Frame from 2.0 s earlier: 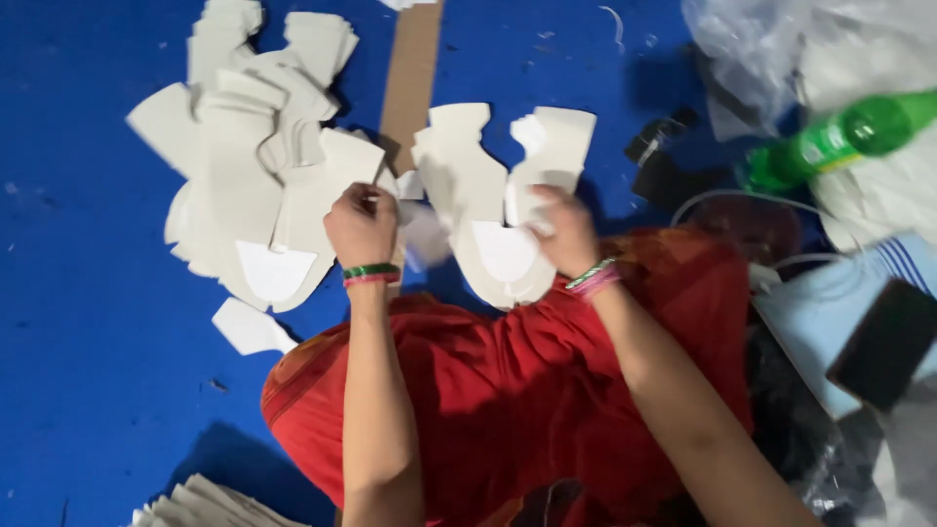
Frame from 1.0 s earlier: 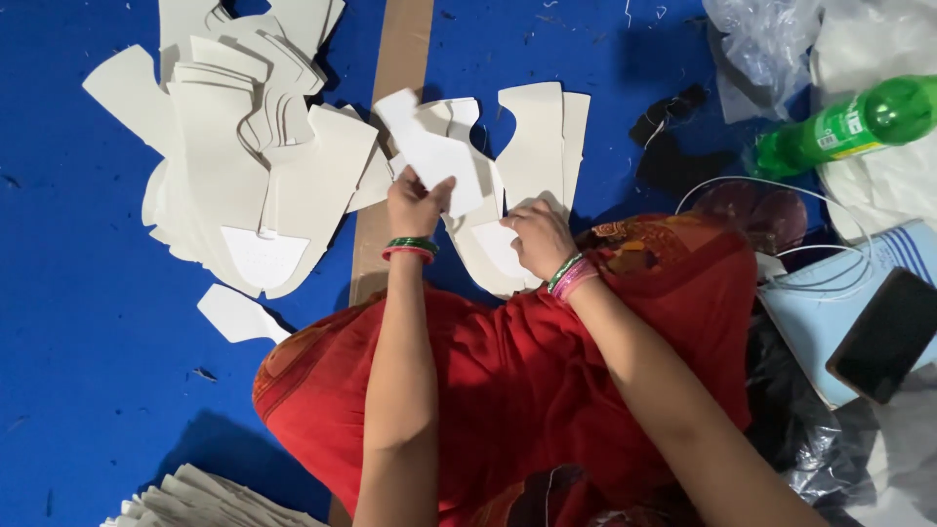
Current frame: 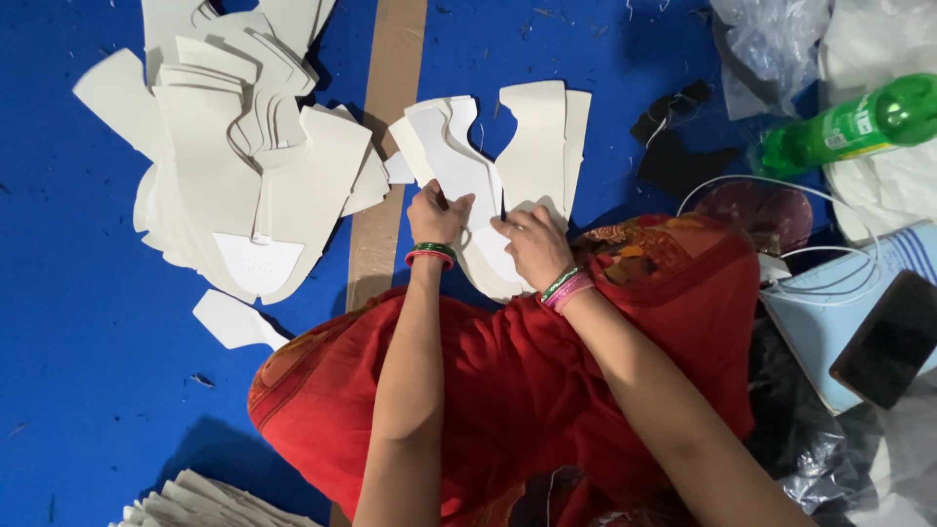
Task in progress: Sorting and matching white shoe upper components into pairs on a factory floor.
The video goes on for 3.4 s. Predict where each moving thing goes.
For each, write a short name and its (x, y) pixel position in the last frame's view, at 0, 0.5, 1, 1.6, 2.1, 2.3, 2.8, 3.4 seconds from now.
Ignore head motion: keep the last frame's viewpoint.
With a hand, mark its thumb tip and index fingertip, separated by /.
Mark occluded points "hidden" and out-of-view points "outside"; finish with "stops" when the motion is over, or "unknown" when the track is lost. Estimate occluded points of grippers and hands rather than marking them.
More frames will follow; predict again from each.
white curved side lining piece: (457, 174) (466, 165) (469, 172) (468, 162) (498, 156) (586, 155) (571, 196) (586, 129)
left hand: (471, 196)/(454, 199) (461, 178)/(444, 173) (446, 133)/(424, 125) (428, 131)/(417, 135) (428, 134)/(421, 124) (463, 160)/(440, 130) (453, 183)/(426, 153) unknown
right hand: (510, 248)/(493, 219) (509, 250)/(491, 224) (513, 258)/(497, 237) (513, 261)/(498, 239) (512, 266)/(494, 242) (501, 236)/(492, 223) (522, 220)/(538, 180) (919, 217)/outside

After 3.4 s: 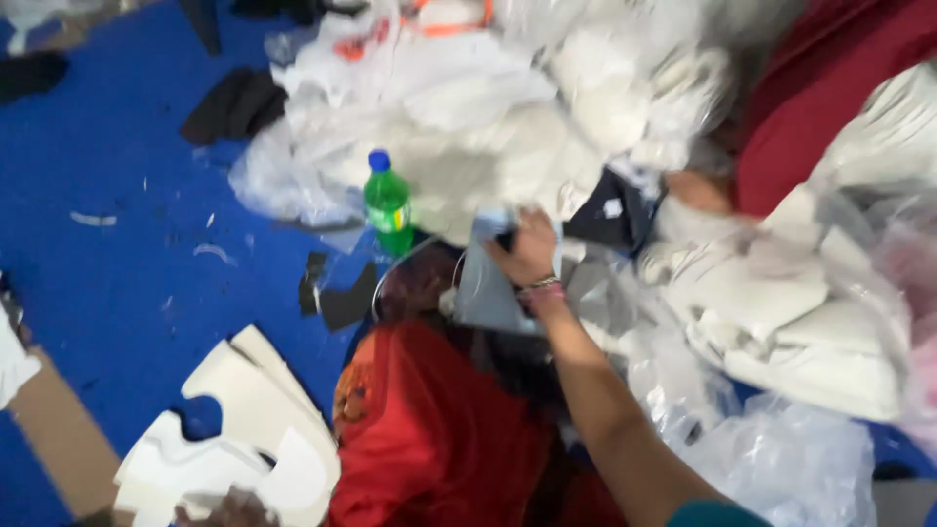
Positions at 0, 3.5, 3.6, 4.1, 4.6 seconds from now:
cream U-shaped shoe upper with white toe patch: (256, 446) (256, 446) (256, 446) (298, 430) (323, 438)
right hand: (480, 252)/(510, 217) (340, 410)/(338, 400) (331, 425)/(329, 417) (318, 421)/(321, 413) (343, 406)/(343, 347)

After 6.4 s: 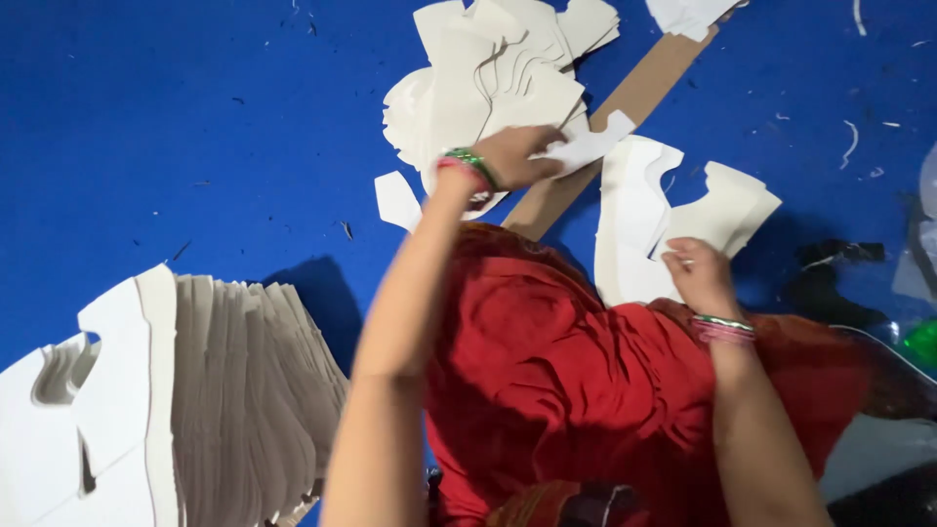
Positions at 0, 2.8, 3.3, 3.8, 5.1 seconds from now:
right hand: (666, 253)/(673, 241) (661, 269)/(659, 261) (653, 276)/(650, 271) (609, 339)/(607, 338) (765, 202)/(772, 211)

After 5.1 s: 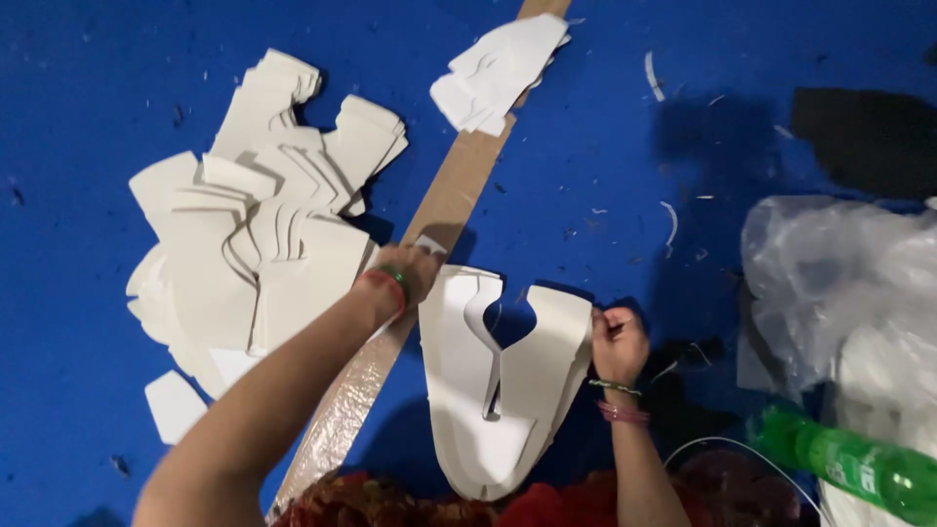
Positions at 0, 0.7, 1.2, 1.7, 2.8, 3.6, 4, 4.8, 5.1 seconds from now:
white curved side lining piece: (174, 405) (197, 412) (206, 372) (190, 369) (381, 329) (527, 432) (565, 394) (533, 365) (532, 367)
left hand: (423, 283)/(430, 260) (220, 440)/(204, 412) (211, 425)/(206, 401) (169, 410)/(167, 385) outside (464, 479)/(483, 423) (452, 478)/(478, 431) (453, 485)/(467, 443) (454, 490)/(466, 444)
right hand: (596, 307)/(605, 313) (603, 344)/(606, 337) unknown

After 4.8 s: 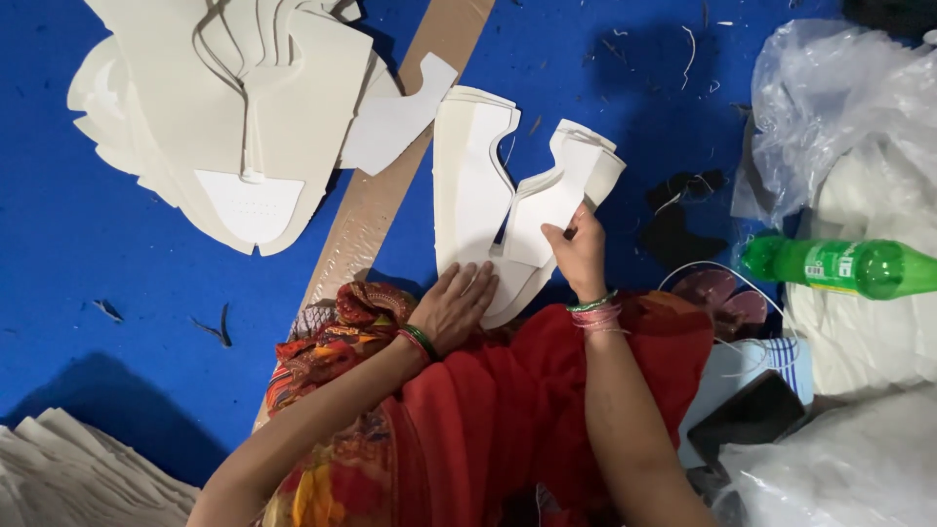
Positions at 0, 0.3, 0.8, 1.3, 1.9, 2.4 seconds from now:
left hand: (480, 313)/(494, 274) (482, 317)/(493, 274) (496, 299)/(503, 250) (495, 290)/(505, 252) (491, 302)/(500, 274) (501, 294)/(514, 257)
right hand: (544, 226)/(553, 205) (545, 223)/(554, 198) (539, 222)/(551, 199) (561, 169)/(587, 132) (573, 164)/(598, 140) (580, 167)/(577, 149)

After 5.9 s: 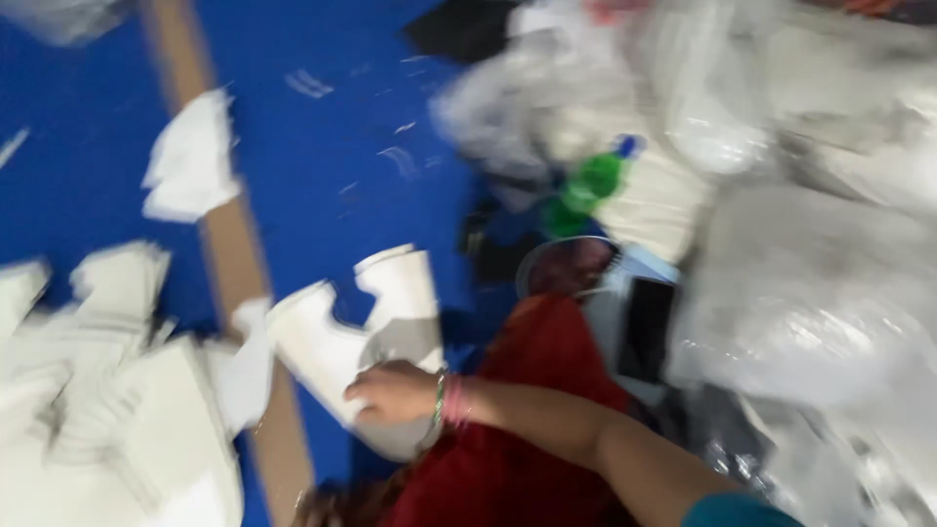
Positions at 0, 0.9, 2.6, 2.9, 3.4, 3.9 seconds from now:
white curved side lining piece: (244, 373) (244, 373) hidden (302, 396) (313, 354) (326, 354)
cream U-shaped shoe upper with white toe patch: (110, 461) (202, 468) (371, 333) (363, 363) (385, 370) (385, 370)
left hand: (336, 510)/(332, 495) outside/(234, 523) unknown
right hand: (368, 417)/(352, 396) (283, 439)/(275, 417) (386, 414)/(370, 385) (376, 449)/(356, 396) (402, 424)/(397, 391) (401, 431)/(393, 400)

